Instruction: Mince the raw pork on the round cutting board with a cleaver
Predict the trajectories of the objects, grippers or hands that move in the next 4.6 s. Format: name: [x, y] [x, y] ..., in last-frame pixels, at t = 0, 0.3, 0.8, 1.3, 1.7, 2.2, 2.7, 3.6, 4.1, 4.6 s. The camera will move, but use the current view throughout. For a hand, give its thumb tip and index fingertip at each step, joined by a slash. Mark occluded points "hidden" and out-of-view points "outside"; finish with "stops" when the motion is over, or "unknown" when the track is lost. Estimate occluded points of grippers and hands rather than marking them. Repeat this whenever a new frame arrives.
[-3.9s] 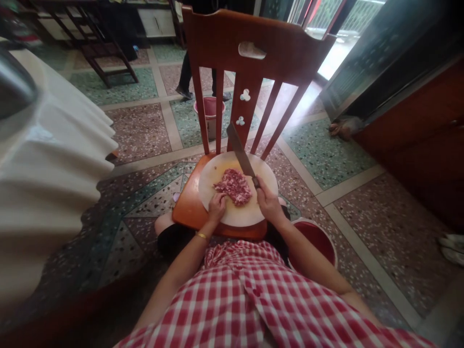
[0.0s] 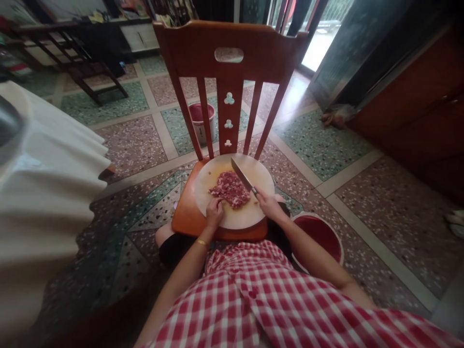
steel cleaver: [244, 177] [242, 181] [236, 171] [239, 178] [239, 158] [226, 163] [219, 178] [233, 200] [240, 180] [247, 186]
left hand: [220, 202]/[223, 199] [219, 202]/[223, 199] [212, 197]/[215, 193] [213, 172]/[215, 172] [223, 194]/[228, 187] [216, 205]/[220, 201] [216, 206]/[220, 203] [204, 206]/[206, 202] [208, 197]/[208, 191] [231, 183]/[232, 174]
right hand: [258, 194]/[254, 185] [257, 196]/[253, 186] [253, 197]/[250, 186] [256, 199]/[252, 191] [260, 189]/[258, 177] [246, 195]/[242, 182] [240, 203]/[236, 190] [258, 206]/[252, 198] [258, 198]/[252, 196] [258, 212]/[256, 204]

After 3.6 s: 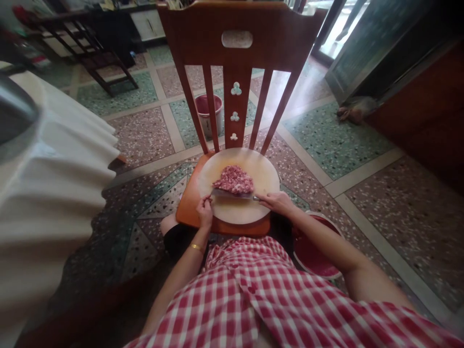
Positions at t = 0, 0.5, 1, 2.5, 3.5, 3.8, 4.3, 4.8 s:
steel cleaver: [236, 195] [244, 176] [252, 182] [234, 181] [236, 181] [238, 181] [229, 154] [228, 185]
left hand: [207, 199]/[210, 196] [212, 191]/[212, 185] [235, 178]/[237, 170] [217, 198]/[222, 193] [215, 169]/[216, 168] [220, 167]/[221, 169] [216, 194]/[220, 191] [219, 201]/[222, 199]
right hand: [261, 203]/[256, 195] [261, 195]/[256, 193] [261, 209]/[260, 201] [247, 200]/[243, 187] [249, 204]/[247, 193] [249, 203]/[247, 192] [246, 197]/[246, 181] [243, 205]/[242, 192]

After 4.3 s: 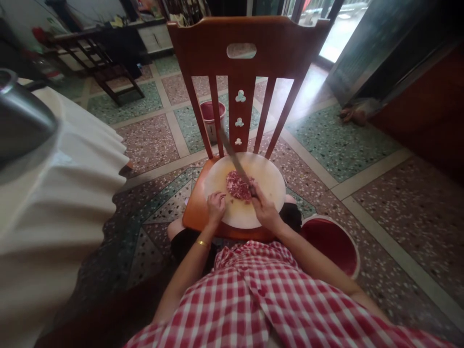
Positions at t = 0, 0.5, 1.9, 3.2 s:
steel cleaver: [235, 159] [234, 190] [243, 159] [247, 184]
right hand: [252, 202]/[252, 185] [250, 210]/[248, 196] [258, 201]/[257, 187] [258, 205]/[256, 195]

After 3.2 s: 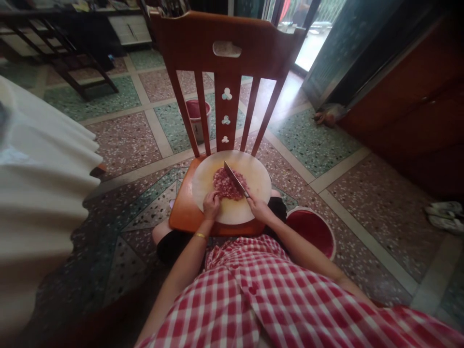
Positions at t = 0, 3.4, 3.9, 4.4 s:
steel cleaver: [236, 180] hidden hidden [222, 172]

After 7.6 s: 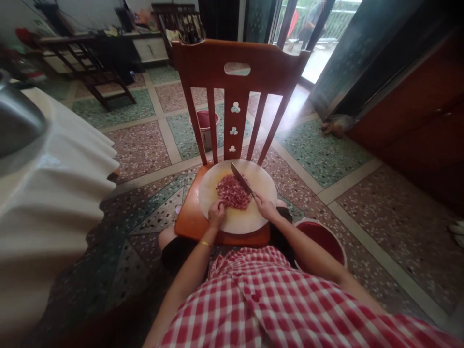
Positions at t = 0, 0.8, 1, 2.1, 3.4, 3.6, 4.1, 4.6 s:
steel cleaver: hidden [247, 181] [248, 164] hidden [257, 184] [245, 179] [242, 191] [233, 182]

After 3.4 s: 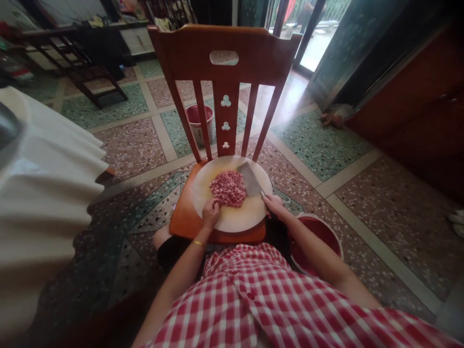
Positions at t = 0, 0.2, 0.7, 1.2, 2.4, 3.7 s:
steel cleaver: [251, 181] [239, 176] [235, 189] [225, 180] [223, 187] [242, 217]
left hand: [216, 204]/[220, 201] [215, 204]/[219, 201] [213, 205]/[217, 202] [218, 208]/[222, 205] [221, 210]/[225, 207] [203, 214]/[205, 211]
right hand: [262, 197]/[261, 200] [251, 193]/[250, 194] [260, 213]/[256, 199] [242, 205]/[239, 189] [240, 210]/[235, 194] [272, 223]/[264, 216]

